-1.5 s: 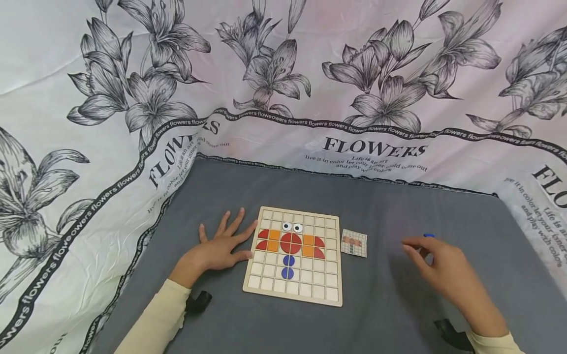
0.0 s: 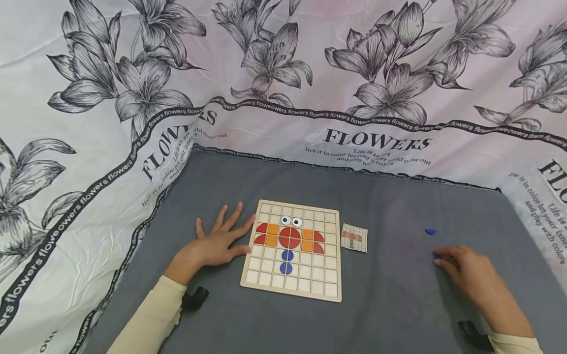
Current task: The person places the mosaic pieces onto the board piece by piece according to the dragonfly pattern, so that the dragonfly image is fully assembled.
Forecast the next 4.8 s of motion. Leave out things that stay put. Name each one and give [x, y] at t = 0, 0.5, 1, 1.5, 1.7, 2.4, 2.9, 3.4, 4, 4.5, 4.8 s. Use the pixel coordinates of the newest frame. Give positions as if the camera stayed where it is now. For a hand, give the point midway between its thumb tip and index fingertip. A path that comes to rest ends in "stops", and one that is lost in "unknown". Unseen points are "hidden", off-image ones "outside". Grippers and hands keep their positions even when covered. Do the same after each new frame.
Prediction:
blue semicircle mosaic piece: [437, 257] [433, 257] [430, 256] [381, 249] [356, 252] [282, 279] [278, 283] hidden hidden hidden [281, 282]
right hand: [438, 256] [437, 258] [434, 256] [387, 251] [363, 255] [288, 275] [284, 277] [285, 279] [286, 281] [289, 283] [312, 258]

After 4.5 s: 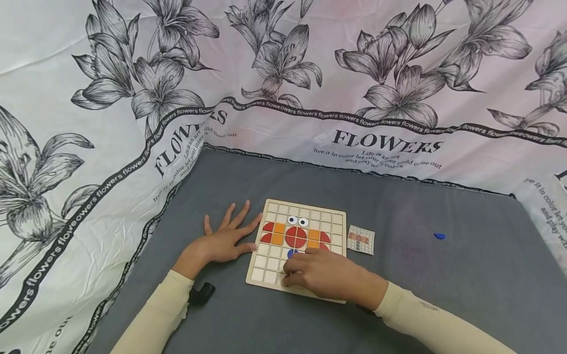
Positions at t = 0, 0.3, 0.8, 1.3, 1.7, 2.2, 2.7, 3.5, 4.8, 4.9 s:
blue semicircle mosaic piece: [439, 236] [439, 236] [439, 236] [440, 236] [440, 236] hidden hidden [387, 242] [294, 284] [294, 284]
right hand: [294, 282] [318, 258] [361, 233] [416, 232] [439, 237] [435, 235] [435, 232] [388, 242] [297, 285] [296, 285]

